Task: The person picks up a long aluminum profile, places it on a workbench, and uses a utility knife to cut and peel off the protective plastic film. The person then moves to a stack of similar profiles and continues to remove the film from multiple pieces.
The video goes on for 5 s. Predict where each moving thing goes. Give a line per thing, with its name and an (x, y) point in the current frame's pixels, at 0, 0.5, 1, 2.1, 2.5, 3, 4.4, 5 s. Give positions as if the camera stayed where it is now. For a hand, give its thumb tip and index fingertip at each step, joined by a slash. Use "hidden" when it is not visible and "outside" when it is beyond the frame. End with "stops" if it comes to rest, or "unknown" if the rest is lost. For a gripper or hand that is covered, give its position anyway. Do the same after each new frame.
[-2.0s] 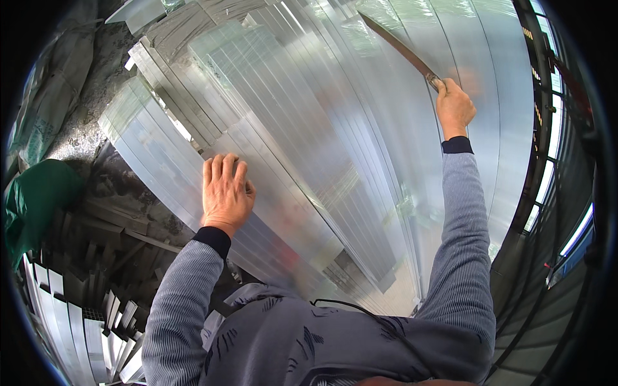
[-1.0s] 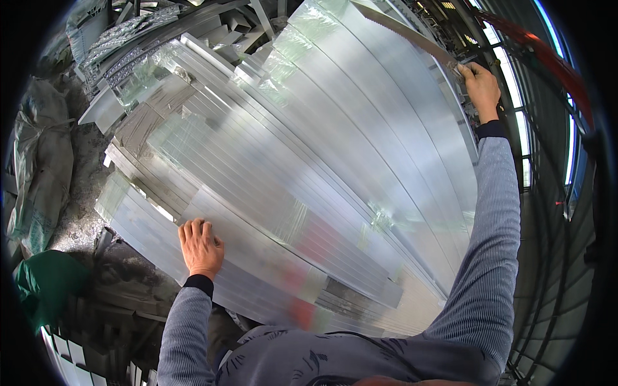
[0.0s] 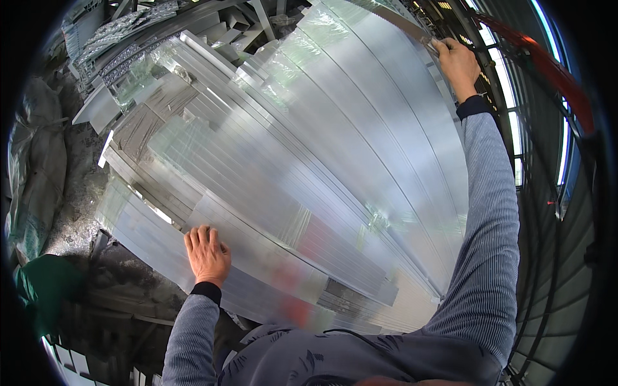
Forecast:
long-bladed hand saw: (403, 24) (411, 27) (397, 13) (399, 204) (392, 286) (389, 309) (405, 356) (385, 372)
left hand: (221, 246)/(215, 233) (221, 245)/(215, 233) (221, 245)/(215, 233) (221, 244)/(215, 235) (219, 243)/(215, 233) (329, 324)/(329, 316) (348, 339)/(359, 328) (340, 319)/(342, 308)
right hand: (436, 41)/(443, 45) (447, 45)/(453, 48) (423, 25)/(429, 27) (385, 247)/(383, 246) (369, 318)/(370, 316) (372, 333)/(369, 329) (384, 366)/(384, 364) (375, 377)/(374, 376)

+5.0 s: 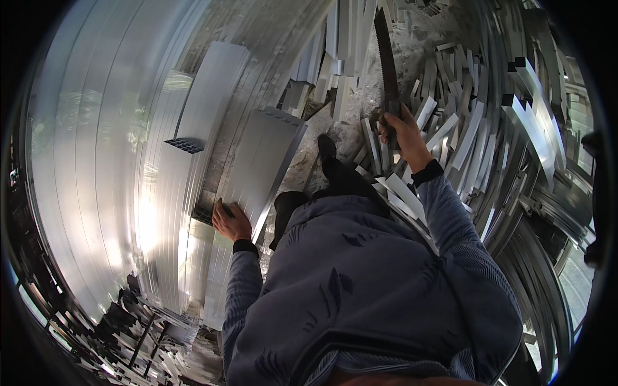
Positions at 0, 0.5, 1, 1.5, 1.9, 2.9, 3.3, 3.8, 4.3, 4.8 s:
long-bladed hand saw: (389, 82) (372, 56) (252, 43) (156, 31) (136, 46) (125, 82) (122, 91) (119, 89) (126, 54) (99, 114)
left hand: (233, 204)/(219, 199) (232, 198)/(215, 195) (165, 163)/(155, 175) (163, 163)/(161, 173) stops
right hand: (386, 114)/(386, 112) (392, 109)/(391, 108) (323, 40)/(315, 33) outside (140, 20)/(142, 10) (124, 54)/(126, 44) (120, 63)/(121, 54) (115, 61)/(116, 52) (125, 28)/(126, 19) (105, 95)/(106, 84)

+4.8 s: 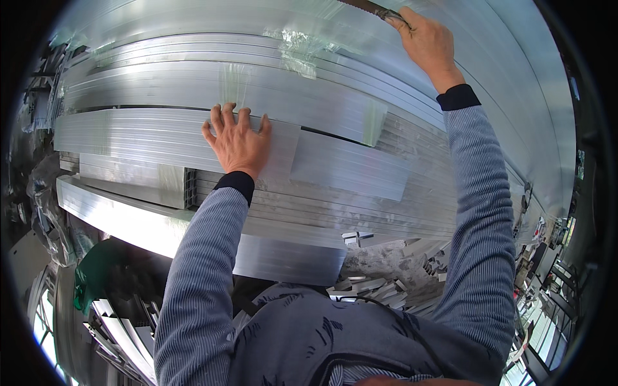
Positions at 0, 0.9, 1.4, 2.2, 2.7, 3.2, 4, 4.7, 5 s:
long-bladed hand saw: (363, 4) (380, 14) (402, 10) outside (468, 39) (429, 12) (461, 27) (469, 23) (431, 1)
right hand: (395, 26)/(410, 30) (430, 31)/(441, 35) (451, 29)/(463, 34) (430, 21)/(444, 27) (511, 77)/(516, 87) (486, 41)/(496, 50) (506, 58)/(512, 67) (512, 52)/(516, 57) (484, 30)/(491, 32)

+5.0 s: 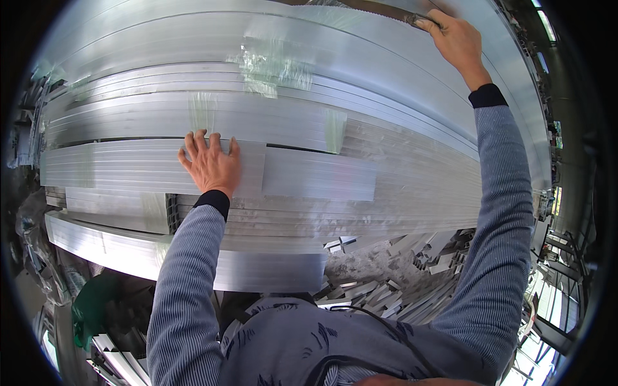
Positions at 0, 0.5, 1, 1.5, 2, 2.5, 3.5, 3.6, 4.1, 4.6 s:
long-bladed hand saw: (375, 8) (440, 3) (457, 44) outside outside outside outside outside outside (486, 40)
right hand: (427, 25)/(436, 25) (444, 5)/(450, 8) (498, 75)/(503, 82) (473, 22)/(482, 27) (474, 22)/(483, 24) (479, 26)/(483, 22) (485, 15)/(486, 14) (467, 6)/(471, 4) outside (523, 79)/(527, 87)

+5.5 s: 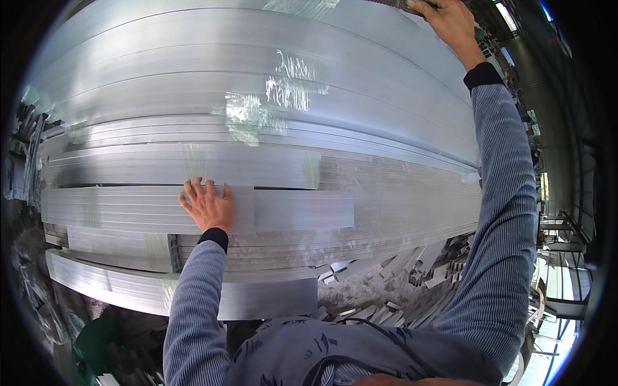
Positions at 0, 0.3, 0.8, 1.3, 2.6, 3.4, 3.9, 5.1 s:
long-bladed hand saw: (390, 2) (396, 3) outside hidden (450, 39) (479, 65) (343, 362) (352, 368)
left hand: (225, 187)/(212, 186) (225, 187)/(212, 186) (225, 187)/(212, 186) (225, 186)/(212, 185) (226, 185)/(214, 186) (225, 185)/(212, 184) (222, 182)/(206, 174) (369, 238)/(356, 224)
right hand: (424, 12)/(430, 8) (444, 20)/(451, 19) outside outside (463, 86)/(466, 75) (437, 119)/(450, 113) (332, 363)/(329, 363) (337, 375)/(337, 374)

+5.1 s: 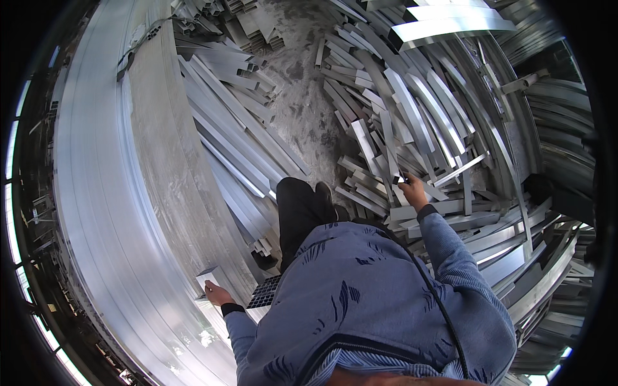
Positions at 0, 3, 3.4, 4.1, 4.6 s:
long-bladed hand saw: (391, 154) outside outside outside outside
left hand: (205, 280)/(207, 282) outside outside outside outside
right hand: (399, 185)/(402, 176) outside outside outside outside

